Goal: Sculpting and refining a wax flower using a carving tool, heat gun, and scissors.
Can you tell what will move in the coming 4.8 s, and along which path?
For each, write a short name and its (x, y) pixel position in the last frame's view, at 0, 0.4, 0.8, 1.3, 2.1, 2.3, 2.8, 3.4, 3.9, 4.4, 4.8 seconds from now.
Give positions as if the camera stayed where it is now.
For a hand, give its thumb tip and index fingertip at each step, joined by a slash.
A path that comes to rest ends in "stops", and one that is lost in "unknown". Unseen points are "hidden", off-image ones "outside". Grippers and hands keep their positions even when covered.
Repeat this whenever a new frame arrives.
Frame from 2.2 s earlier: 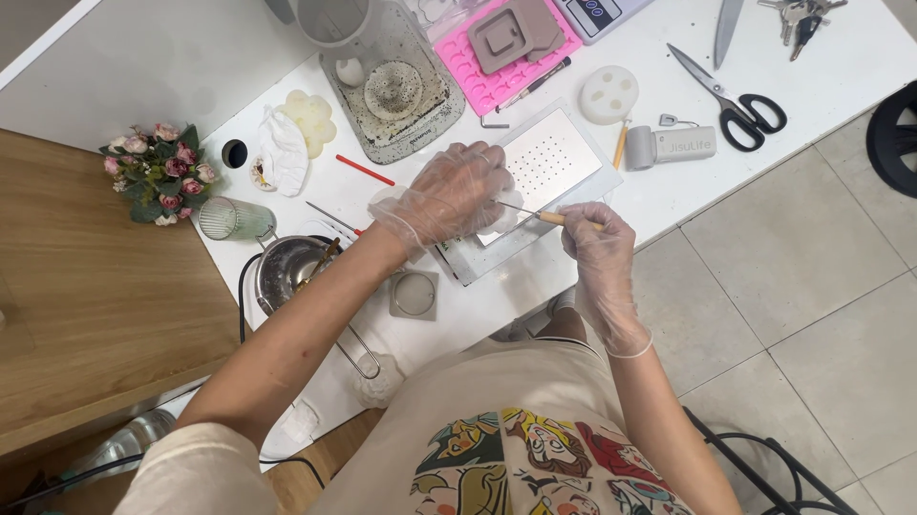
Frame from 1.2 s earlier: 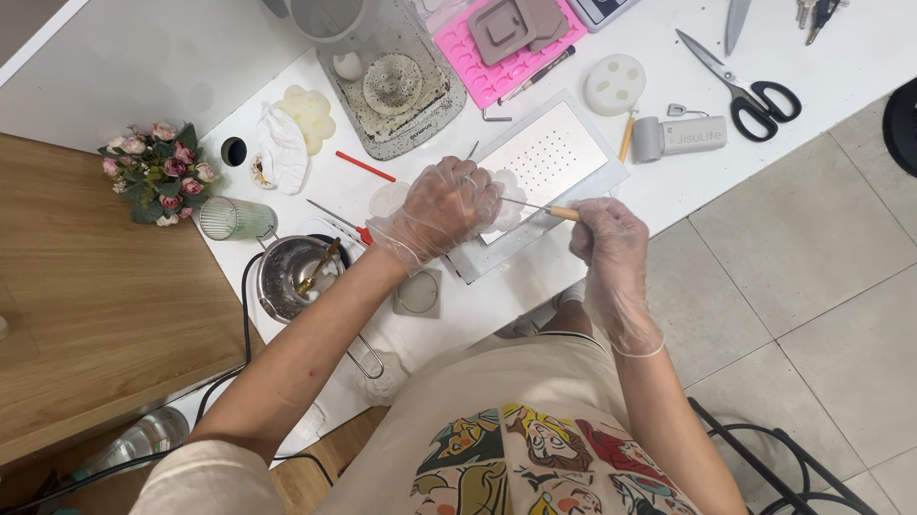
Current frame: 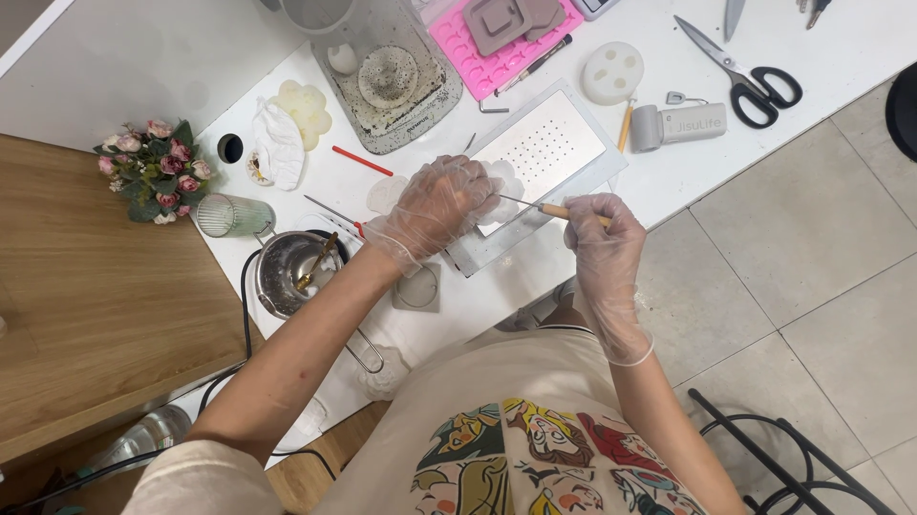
left hand: (494, 201)/(490, 188) (494, 201)/(491, 186) (491, 206)/(503, 187) (482, 200)/(490, 190) (493, 208)/(488, 182) (494, 204)/(484, 186) (484, 199)/(492, 183) stops
right hand: (574, 205)/(569, 209) (571, 203)/(566, 207) (563, 205)/(558, 212) (563, 208)/(558, 214) (577, 206)/(570, 213) (568, 204)/(563, 210) (561, 205)/(555, 208) (552, 217)/(545, 214) (536, 216)/(537, 200) (539, 221)/(537, 201) (544, 221)/(540, 200)

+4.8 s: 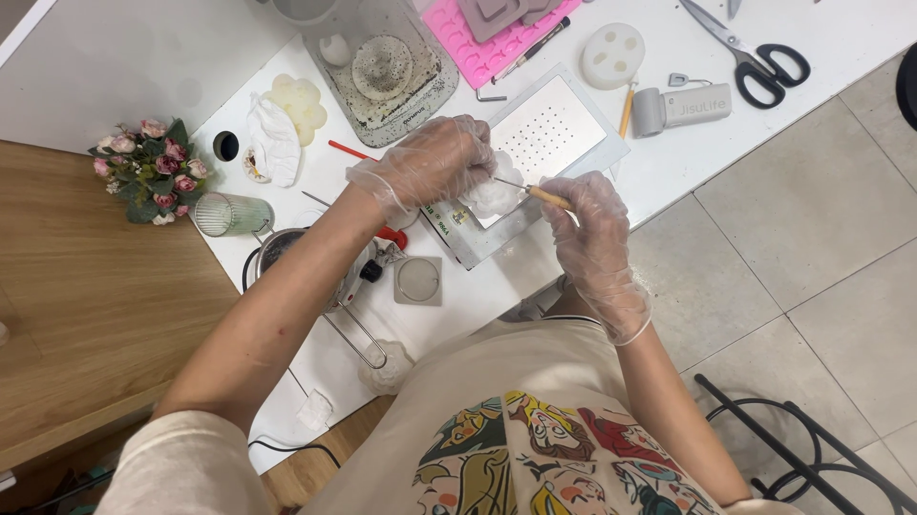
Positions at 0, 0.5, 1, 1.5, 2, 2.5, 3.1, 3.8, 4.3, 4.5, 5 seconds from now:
wooden-handled carving tool: (539, 193) (535, 200) (536, 199) (538, 196) (537, 196) (536, 198) (541, 195) (542, 192) (552, 192) (554, 191) (560, 191)
left hand: (483, 179)/(477, 171) (487, 174)/(481, 172) (485, 171)/(477, 172) (487, 184)/(496, 168) (488, 182)/(488, 173) (483, 172)/(482, 166) (491, 180)/(493, 168) (485, 176)/(481, 171) (477, 178)/(475, 167) (465, 174)/(468, 161) (475, 176)/(479, 155)
right hand: (548, 208)/(544, 186) (542, 204)/(544, 201) (538, 209)/(545, 196) (541, 200)/(547, 197) (541, 200)/(550, 198) (542, 207)/(551, 197) (541, 202)/(542, 190) (543, 199)/(542, 188) (551, 200)/(550, 187) (552, 198)/(551, 186) (563, 198)/(565, 189)

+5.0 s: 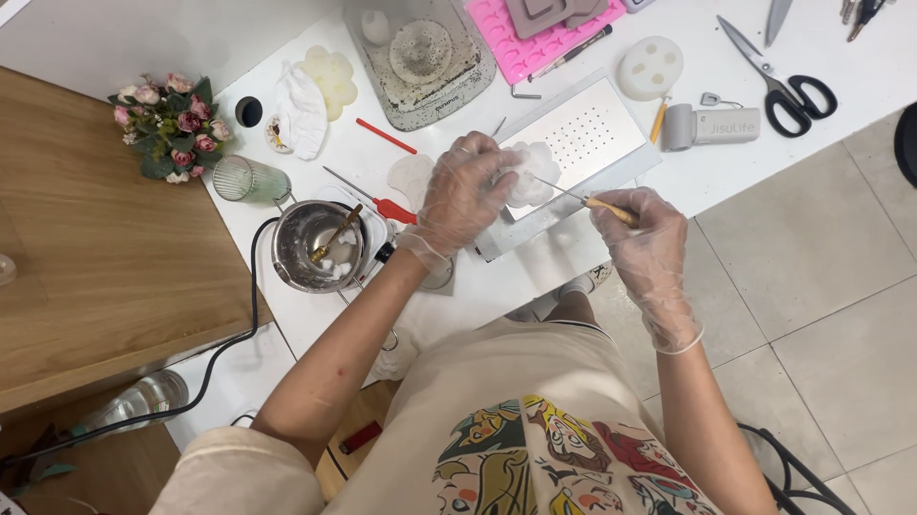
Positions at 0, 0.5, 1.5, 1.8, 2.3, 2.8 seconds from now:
wooden-handled carving tool: (593, 205) (586, 197) (595, 202) (643, 203) (690, 151) (666, 112)
left hand: (512, 179)/(519, 159) (529, 177)/(530, 175) (536, 184)/(546, 152) (521, 211)/(491, 129) (551, 217)/(502, 135) (578, 210)/(506, 151)
right hand: (595, 211)/(597, 204) (586, 205)/(588, 198) (597, 206)/(597, 199) (641, 215)/(643, 207) (685, 160)/(693, 141) (667, 130)/(664, 107)

